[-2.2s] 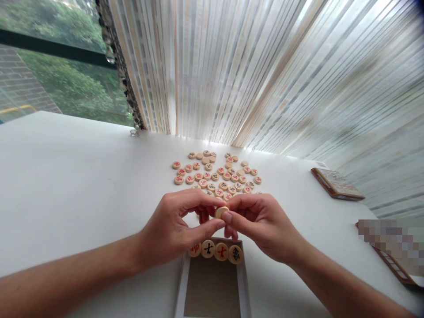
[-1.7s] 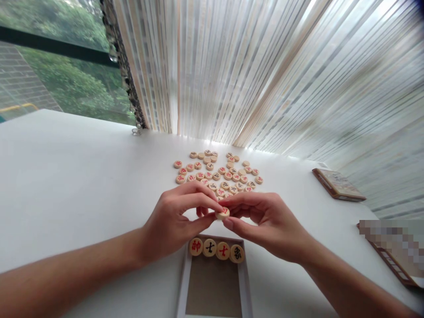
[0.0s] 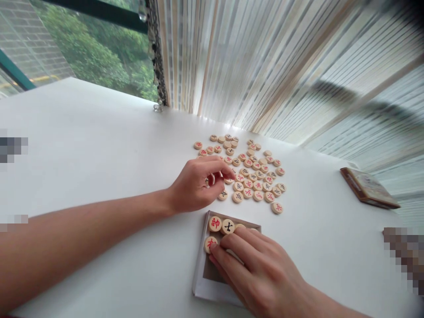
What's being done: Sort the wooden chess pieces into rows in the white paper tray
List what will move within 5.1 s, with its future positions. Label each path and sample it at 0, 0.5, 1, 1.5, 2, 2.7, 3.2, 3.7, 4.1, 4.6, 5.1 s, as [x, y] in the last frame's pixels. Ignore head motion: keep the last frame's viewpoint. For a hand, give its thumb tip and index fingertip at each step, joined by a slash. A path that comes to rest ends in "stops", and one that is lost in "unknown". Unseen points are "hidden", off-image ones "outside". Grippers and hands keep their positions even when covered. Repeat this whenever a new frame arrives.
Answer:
right hand: [220, 252]/[212, 253] [218, 249]/[211, 249] [220, 251]/[211, 248] [246, 220]/[244, 226] [218, 255]/[219, 264] [217, 251]/[211, 253] [218, 247]/[216, 254] [221, 246]/[213, 252] [217, 247]/[214, 248] stops

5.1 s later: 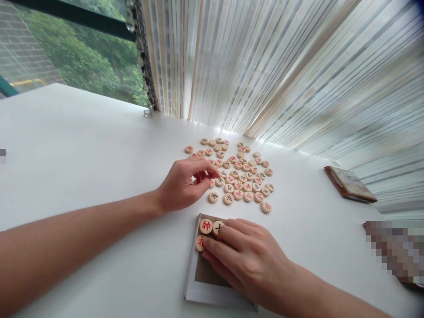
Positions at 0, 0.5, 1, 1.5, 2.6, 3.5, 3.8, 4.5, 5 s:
round wooden chess piece with red 相: hidden hidden hidden hidden [238, 165] [222, 174] [222, 177] [222, 171] [223, 172]
left hand: [207, 177]/[218, 180] [207, 177]/[217, 180] [207, 177]/[218, 181] [207, 176]/[217, 180] [204, 175]/[215, 180] [220, 175]/[218, 173] [222, 178]/[222, 176] [224, 176]/[222, 171] [227, 177]/[225, 171]
right hand: [206, 248]/[203, 249] [207, 250]/[205, 252] [205, 254]/[200, 252] [217, 241]/[214, 245] [236, 165]/[236, 161] [215, 184]/[215, 171] [216, 190]/[221, 176] [221, 180]/[223, 169] [221, 177]/[221, 169]

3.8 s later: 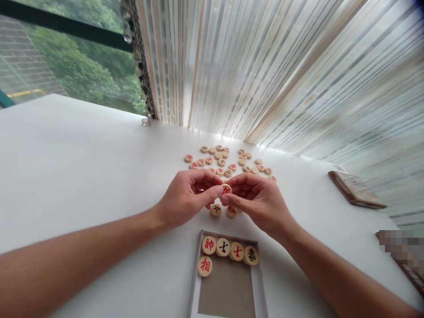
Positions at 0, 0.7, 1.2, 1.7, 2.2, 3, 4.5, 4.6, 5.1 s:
left hand: [226, 191]/[226, 189] [228, 189]/[225, 184] [231, 190]/[229, 183] [230, 190]/[231, 177] [234, 199]/[232, 182] [231, 200]/[235, 185] stops
right hand: [221, 206]/[225, 189] [225, 194]/[227, 181] [225, 190]/[225, 181] [229, 184]/[223, 177] [225, 188]/[220, 181] [228, 188]/[221, 191] [225, 192]/[216, 187] [223, 198]/[216, 187] [225, 200]/[216, 185]

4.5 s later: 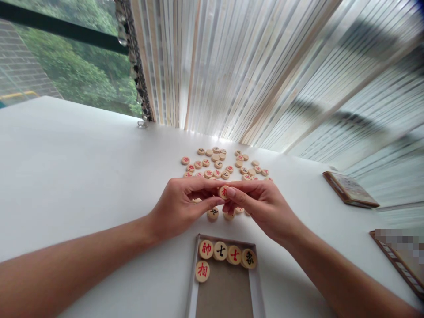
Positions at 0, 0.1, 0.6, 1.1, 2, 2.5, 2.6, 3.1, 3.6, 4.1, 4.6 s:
left hand: [225, 203]/[234, 184] [225, 203]/[235, 186] [225, 202]/[234, 186] [226, 204]/[234, 187] [224, 194]/[225, 184] [225, 194]/[225, 184] [224, 195]/[227, 186] [227, 203]/[230, 184] [227, 207]/[237, 199] [228, 203]/[232, 190] [224, 205]/[233, 197]
right hand: [222, 195]/[213, 189] [219, 201]/[212, 189] [221, 203]/[213, 188] [224, 191]/[213, 197] [220, 203]/[216, 182] [221, 200]/[219, 186] [221, 201]/[220, 188] [224, 195]/[222, 205] [218, 202]/[226, 209] [224, 195]/[223, 204] [217, 206]/[228, 210]

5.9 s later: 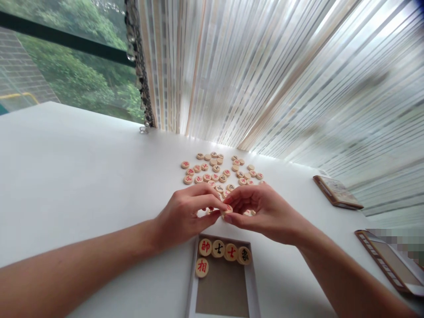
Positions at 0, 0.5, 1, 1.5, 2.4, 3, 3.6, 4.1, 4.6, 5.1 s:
round wooden chess piece with red 相: [227, 210] [237, 218] [213, 271] [206, 271] [204, 269] stops
left hand: [221, 211]/[228, 213] [213, 210]/[228, 202] [207, 202]/[222, 198] [208, 202]/[222, 199] [207, 202]/[222, 201] [207, 202]/[222, 201] [202, 180]/[208, 174] [191, 171]/[197, 165] [198, 179]/[204, 180] [198, 179]/[205, 181]
right hand: [220, 228]/[223, 215] [229, 239]/[232, 226] [213, 277]/[213, 268] [207, 279]/[206, 267] [207, 274]/[207, 270] [212, 274]/[214, 268] [275, 189]/[274, 191] [265, 193]/[263, 194] [260, 198]/[258, 200] [257, 200]/[256, 204]

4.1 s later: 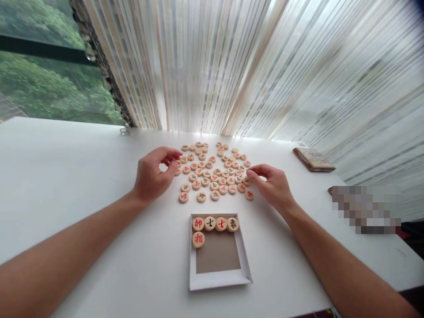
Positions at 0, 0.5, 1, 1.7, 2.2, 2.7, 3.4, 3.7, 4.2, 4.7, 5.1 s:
left hand: [176, 162]/[181, 157] [183, 169]/[189, 169] [183, 169]/[190, 170] stops
right hand: [247, 171]/[247, 172] [242, 176]/[242, 178] [240, 178]/[240, 182] [248, 171]/[248, 175] [245, 172]/[244, 177] [242, 175]/[242, 181] [240, 177]/[241, 183] stops

